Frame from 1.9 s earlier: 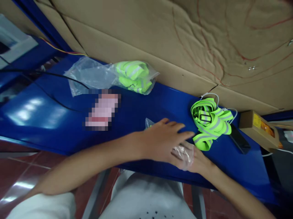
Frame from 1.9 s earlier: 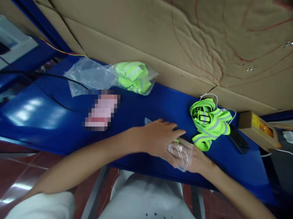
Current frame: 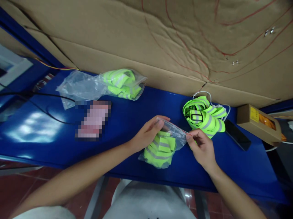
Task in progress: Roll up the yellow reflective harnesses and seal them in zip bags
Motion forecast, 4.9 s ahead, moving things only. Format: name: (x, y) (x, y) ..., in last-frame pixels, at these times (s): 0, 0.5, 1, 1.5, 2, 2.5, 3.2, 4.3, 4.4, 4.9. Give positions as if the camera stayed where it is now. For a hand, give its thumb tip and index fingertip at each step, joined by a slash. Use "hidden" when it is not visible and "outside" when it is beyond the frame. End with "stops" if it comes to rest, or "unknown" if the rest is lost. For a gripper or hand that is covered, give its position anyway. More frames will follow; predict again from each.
rolled yellow reflective harness: (160, 150) (159, 151) (161, 153) (161, 152) (161, 153) (163, 156) (164, 160) (164, 167) stops
clear zip bag: (163, 143) (162, 144) (163, 147) (162, 148) (163, 148) (165, 151) (165, 156) (165, 164) stops
left hand: (167, 123)/(169, 121) (171, 131)/(169, 121) (173, 137)/(171, 123) (168, 125)/(171, 125) (166, 124)/(171, 123) (169, 128)/(174, 127) (170, 131)/(176, 131) (174, 140)/(180, 133) (175, 141)/(179, 132) (174, 139)/(172, 141)
right hand: (187, 135)/(188, 139) (188, 136)/(189, 139) (187, 137)/(188, 140) (184, 135)/(185, 140) (184, 137)/(185, 139) (182, 139)/(184, 141) (179, 139)/(181, 143) (176, 143)/(177, 146) (176, 142)/(177, 146) (175, 144)/(175, 143)

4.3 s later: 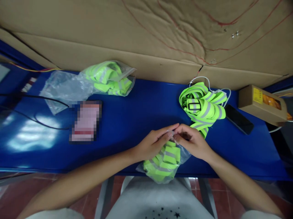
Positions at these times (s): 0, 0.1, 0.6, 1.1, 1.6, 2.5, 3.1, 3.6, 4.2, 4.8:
rolled yellow reflective harness: (163, 162) (163, 162) (162, 163) (162, 162) (151, 141) (156, 89) stops
clear zip bag: (164, 158) (164, 159) (163, 160) (164, 159) (154, 136) (158, 90) stops
yellow reflective harness with black buckle: (203, 109) (203, 109) (203, 109) (203, 109) (203, 109) (203, 109) (200, 112) (202, 116) (187, 129) (186, 135)
yellow reflective harness: hidden hidden hidden hidden hidden (200, 91) (200, 91) (203, 92) (201, 102) (197, 99)
left hand: (172, 134)/(177, 125) (172, 134)/(177, 124) (171, 132)/(170, 135) (171, 132)/(171, 134) (155, 110)/(156, 112) (156, 117)/(157, 110) (170, 113)/(170, 113) (199, 121)/(212, 109) (173, 150)/(183, 135) (176, 153)/(186, 145)
right hand: (174, 136)/(176, 139) (174, 135)/(175, 138) (173, 137)/(173, 136) (174, 135)/(175, 137) (179, 130)/(181, 133) (176, 105)/(173, 108) (203, 119)/(211, 102) (237, 113)/(230, 102) (195, 126)/(208, 104) (188, 135)/(195, 113)

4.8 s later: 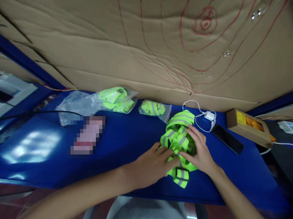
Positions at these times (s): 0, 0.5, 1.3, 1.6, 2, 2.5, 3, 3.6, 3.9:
yellow reflective harness with black buckle: (179, 152) (175, 163) (180, 144) (184, 142) (177, 144) (183, 141) (182, 143) (182, 146) (182, 146)
left hand: (169, 171)/(178, 162) (156, 215)/(163, 199) (147, 180)/(155, 176) (151, 156)/(163, 147) (133, 152)/(140, 149) (157, 144)/(165, 139) (153, 144)/(155, 144) (161, 159)/(163, 149) (158, 150)/(163, 141)
right hand: (180, 152)/(185, 131) (190, 148)/(181, 139) (217, 141)/(217, 126) unknown

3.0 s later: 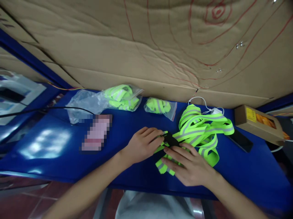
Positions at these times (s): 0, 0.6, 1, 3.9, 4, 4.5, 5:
yellow reflective harness with black buckle: (190, 140) (190, 144) (189, 143) hidden hidden (181, 178) (176, 175)
left hand: (160, 141)/(162, 141) (169, 156)/(171, 146) (165, 147)/(170, 138) unknown
right hand: (174, 169)/(165, 161) (175, 150)/(175, 134) (173, 152)/(172, 137) unknown

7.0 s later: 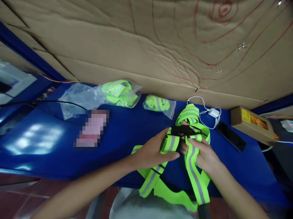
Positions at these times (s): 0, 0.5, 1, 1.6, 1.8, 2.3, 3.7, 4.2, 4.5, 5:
yellow reflective harness with black buckle: (176, 164) (182, 162) (170, 155) (170, 162) (173, 161) (172, 159) (169, 161) (169, 162) (167, 159) (166, 157)
left hand: (179, 156)/(175, 130) (174, 127)/(174, 136) (175, 136)/(173, 125) (177, 148)/(178, 137) (174, 149)/(177, 137) (174, 138)/(176, 129) (175, 143)/(174, 133) (178, 147)/(180, 145) (180, 150)/(178, 158) (177, 151)/(179, 151)
right hand: (187, 139)/(181, 133) (189, 124)/(181, 115) (166, 122)/(168, 111) (172, 134)/(168, 131) (173, 131)/(167, 124) (169, 135)/(168, 111) (166, 133)/(161, 125) (164, 132)/(165, 132) (167, 126)/(175, 134) (168, 128)/(162, 125)

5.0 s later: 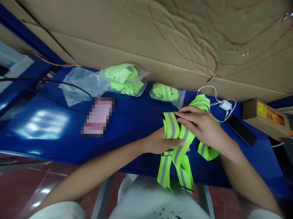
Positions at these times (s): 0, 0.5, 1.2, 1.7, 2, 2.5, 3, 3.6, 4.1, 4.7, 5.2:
yellow reflective harness with black buckle: (177, 149) (176, 153) (181, 147) (179, 150) (176, 152) (180, 149) (175, 149) (177, 152) (177, 147) (177, 148) (182, 145)
left hand: (189, 143)/(190, 143) (186, 146)/(189, 145) (189, 163)/(194, 161) (193, 158)/(188, 168) (192, 149)/(193, 158) (192, 156)/(202, 158) (192, 149)/(195, 153) (191, 151)/(194, 159) (190, 155)/(198, 151) (187, 156)/(192, 158) (189, 155)/(193, 149)
right hand: (179, 119)/(172, 115) (166, 135)/(162, 117) (181, 117)/(195, 128) (173, 125)/(167, 125) (179, 129)/(169, 127) (178, 123)/(179, 125) (175, 118)/(173, 112) (176, 124)/(168, 120) (174, 127)/(171, 118) (186, 127)/(185, 125) (188, 120)/(185, 110)

